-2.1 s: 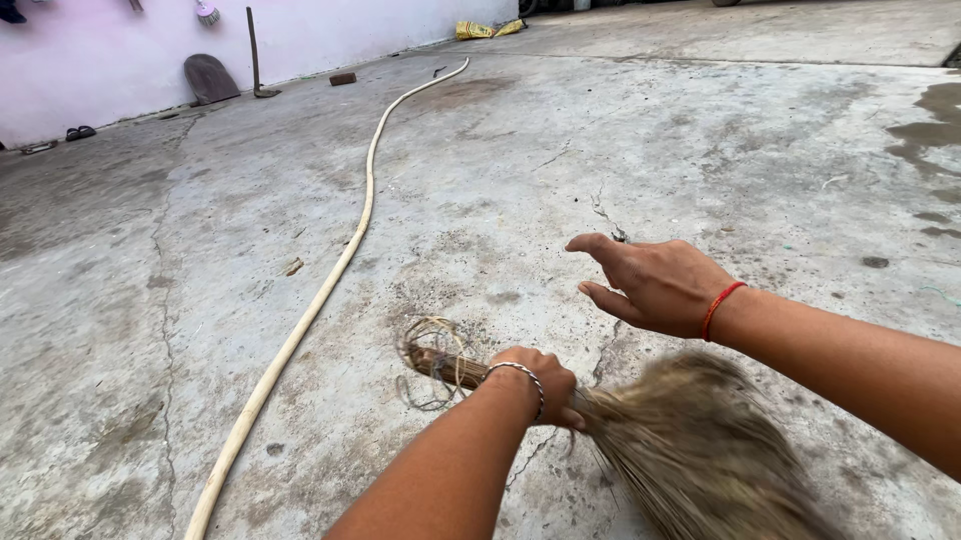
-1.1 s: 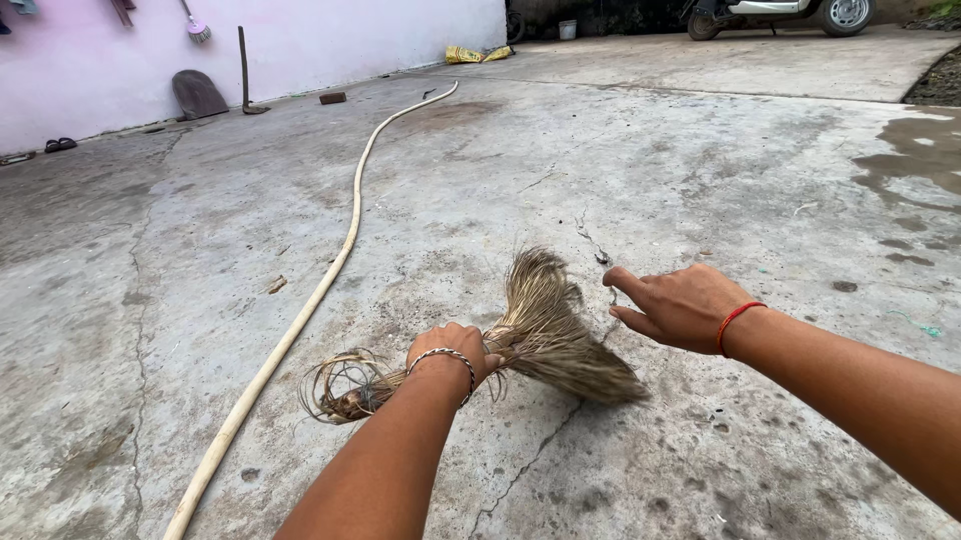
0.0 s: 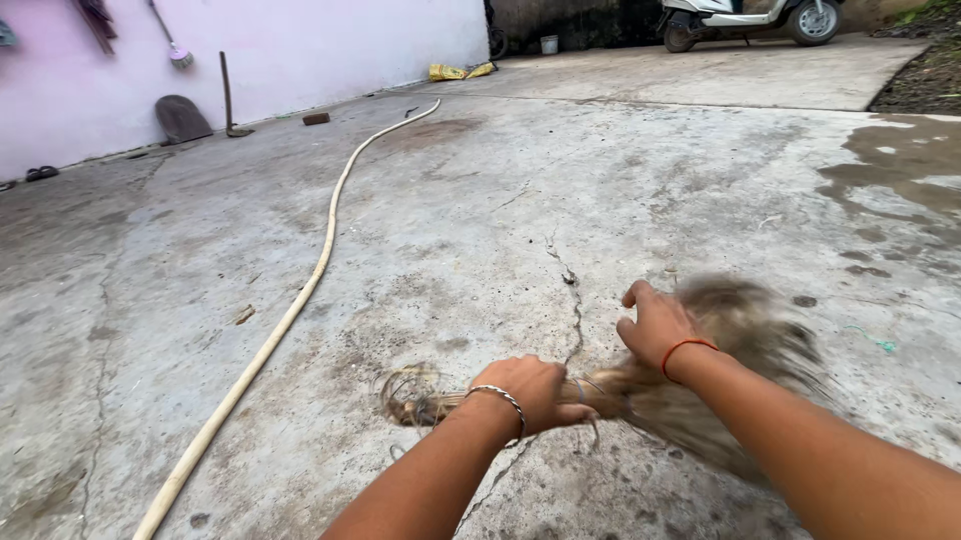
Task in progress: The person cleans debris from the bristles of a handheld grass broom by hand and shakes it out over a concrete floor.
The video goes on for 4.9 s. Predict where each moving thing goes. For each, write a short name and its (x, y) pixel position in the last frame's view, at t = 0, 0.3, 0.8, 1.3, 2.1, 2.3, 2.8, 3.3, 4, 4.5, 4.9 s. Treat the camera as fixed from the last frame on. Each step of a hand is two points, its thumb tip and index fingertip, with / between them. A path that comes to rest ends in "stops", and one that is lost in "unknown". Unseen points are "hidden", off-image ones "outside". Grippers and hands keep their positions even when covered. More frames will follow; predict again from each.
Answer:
handheld grass broom: (638, 393) (618, 452) (567, 336) (700, 427) (658, 432) (587, 372) (664, 379) (569, 366) (616, 437) (564, 327) (652, 450)
left hand: (595, 421)/(548, 398) (577, 466)/(536, 427) (546, 358)/(496, 350) (662, 430)/(624, 396) (629, 429)/(594, 402) (566, 375)/(525, 367) (636, 394)/(589, 383) (554, 368)/(513, 361) (572, 433)/(543, 404) (561, 367)/(523, 353) (593, 450)/(577, 410)
right hand: (626, 318)/(632, 298) (636, 336)/(639, 314) (655, 310)/(672, 285) (720, 307)/(739, 280) (651, 289)/(657, 265) (655, 299)/(660, 276) (664, 297)/(668, 276) (663, 301)/(666, 282) (660, 305)/(667, 270) (642, 331)/(627, 285) (660, 335)/(641, 288)

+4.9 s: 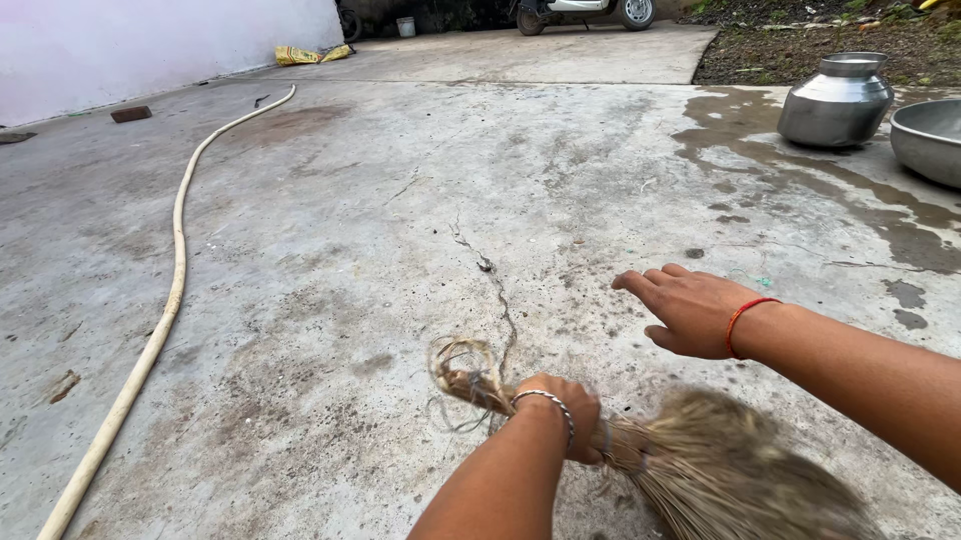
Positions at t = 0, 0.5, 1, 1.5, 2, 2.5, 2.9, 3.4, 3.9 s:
handheld grass broom: (658, 455) (584, 323) (706, 402) (647, 261) (875, 247) (789, 323) (659, 249) outside (632, 301)
left hand: (598, 471)/(565, 427) (584, 356)/(533, 348) (669, 416)/(622, 391) (647, 273)/(631, 312) (727, 317)/(692, 319) (682, 319)/(662, 317) (660, 281)/(646, 288) (714, 309)/(703, 313) (684, 316)/(670, 321)
right hand: (653, 331)/(619, 281) (735, 326)/(702, 277) (731, 352)/(696, 306) (669, 309)/(668, 329) (814, 296)/(822, 297) (720, 360)/(714, 355) (688, 306)/(679, 280) (878, 344)/(890, 356) (703, 356)/(679, 323)

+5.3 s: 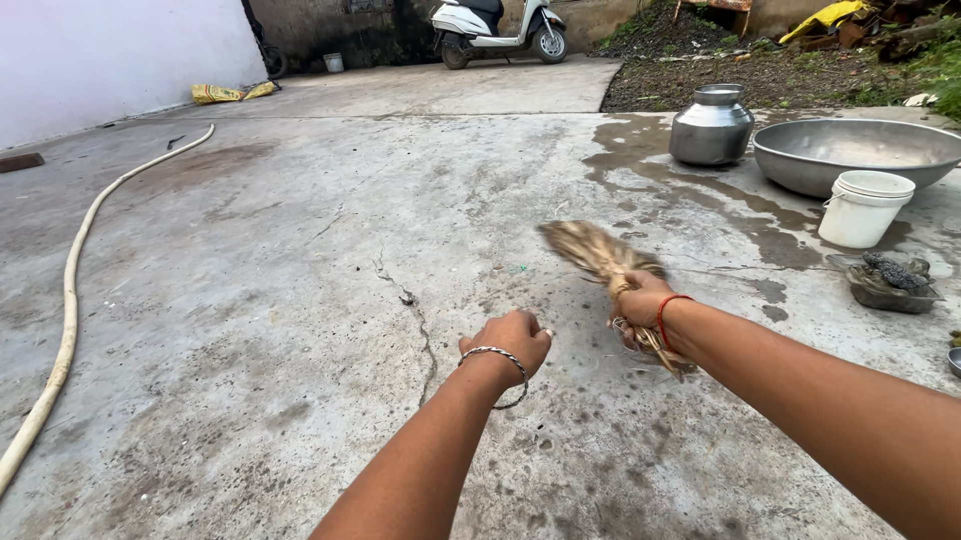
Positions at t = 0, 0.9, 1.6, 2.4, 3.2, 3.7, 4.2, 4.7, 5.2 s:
handheld grass broom: (616, 273) (459, 287) (565, 457) (512, 469) (532, 446) (450, 304) (580, 320) (441, 318) (672, 313)
left hand: (545, 337)/(539, 342) (529, 322)/(472, 323) (518, 473)/(495, 434) (461, 482)/(441, 445) (469, 448)/(459, 413) (455, 321)/(446, 340) (476, 328)/(479, 298) (438, 343)/(444, 315) (536, 315)/(552, 292)
right hand: (612, 316)/(615, 283) (536, 331)/(522, 312) (584, 342)/(565, 342) (557, 358)/(538, 360) (521, 381)/(507, 382) (462, 324)/(477, 371) (528, 348)/(532, 350) (434, 344)/(436, 351) (557, 337)/(564, 338)

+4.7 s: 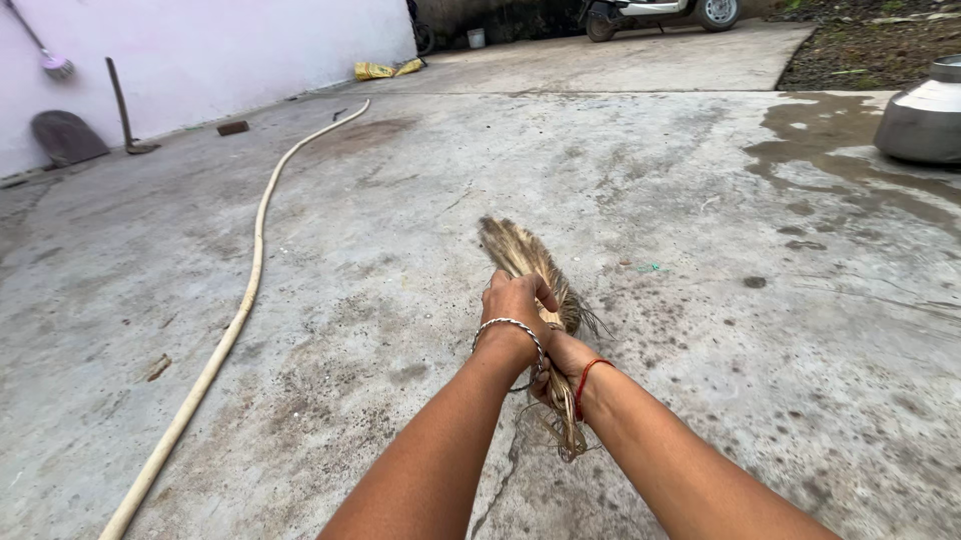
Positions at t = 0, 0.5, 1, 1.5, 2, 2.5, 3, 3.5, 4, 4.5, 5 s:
handheld grass broom: (544, 312) (816, 338) (627, 299) (951, 348) (651, 287) (912, 282) (690, 288) (779, 280) (688, 318) (773, 275) (564, 304)
left hand: (540, 338)/(548, 311) (647, 322)/(668, 299) (637, 334)/(643, 307) (708, 324)/(728, 294) (688, 315)/(694, 297) (718, 308)/(730, 285) (700, 304)/(710, 279) (685, 321)/(704, 292) (669, 336)/(680, 311) (558, 334)/(579, 312) (527, 329)/(540, 310)
right hand: (534, 336)/(535, 344) (665, 345)/(673, 348) (632, 344)/(643, 342) (844, 361)/(850, 363) (692, 337)/(697, 334) (833, 317)/(844, 321) (700, 324)/(704, 339) (762, 329)/(773, 327) (678, 375)/(687, 372) (749, 303)/(764, 301) (574, 358)/(587, 352)

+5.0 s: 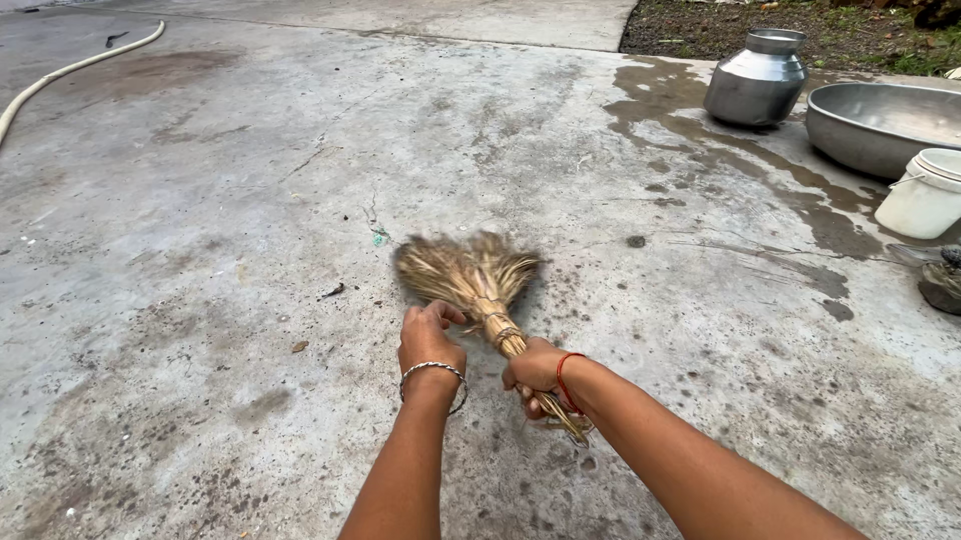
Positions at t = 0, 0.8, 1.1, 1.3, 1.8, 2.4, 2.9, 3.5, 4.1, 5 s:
handheld grass broom: (488, 314) (482, 308) (372, 287) (424, 249) (467, 284) (637, 232) (550, 224) (757, 231) (493, 226) (555, 228)
left hand: (447, 351)/(462, 326) (358, 309)/(385, 304) (385, 302)/(400, 284) (366, 288)/(389, 282) (342, 343)/(362, 337) (477, 316)/(505, 307) (571, 284)/(585, 275) (627, 269)/(647, 258) (521, 295)/(530, 290) (511, 327)/(530, 306)
right hand: (506, 378)/(519, 369) (485, 382)/(500, 376) (410, 345)/(428, 334) (450, 317)/(462, 309) (467, 347)/(473, 344) (596, 270)/(606, 271) (583, 274)/(594, 269) (698, 252)/(706, 257) (528, 274)/(532, 272) (562, 273)/(575, 270)

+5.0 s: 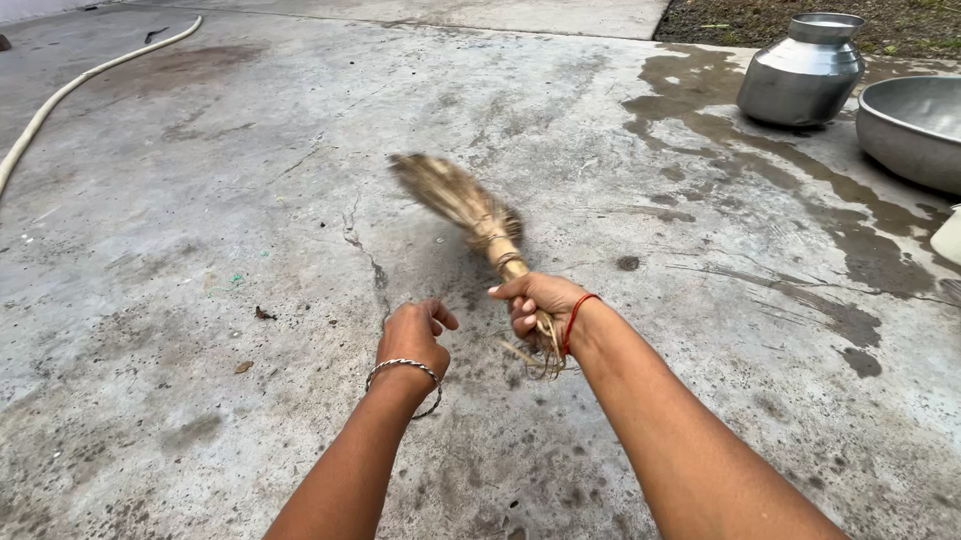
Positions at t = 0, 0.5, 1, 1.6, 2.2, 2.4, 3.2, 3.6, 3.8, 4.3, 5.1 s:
handheld grass broom: (493, 240) (417, 304) (324, 277) (215, 521) (313, 291) (306, 349) (394, 367) (405, 216) (306, 305) (359, 290) (182, 430)
left hand: (424, 351)/(451, 329) (395, 323)/(395, 332) (408, 278)/(405, 295) (203, 278)/(211, 288) (250, 315)/(258, 311) (249, 280)/(254, 282) (304, 281)/(282, 267) (286, 310)/(268, 293) (272, 301)/(262, 274) (260, 344)/(271, 323) (21, 374)/(69, 370)
right hand: (497, 292)/(514, 288) (441, 375)/(450, 373) (374, 341)/(400, 290) (275, 529)/(303, 496) (334, 328)/(377, 296) (354, 350)/(382, 304) (430, 339)/(464, 302) (430, 233)/(461, 207) (356, 310)/(395, 290) (386, 301)/(426, 270) (252, 418)/(250, 368)

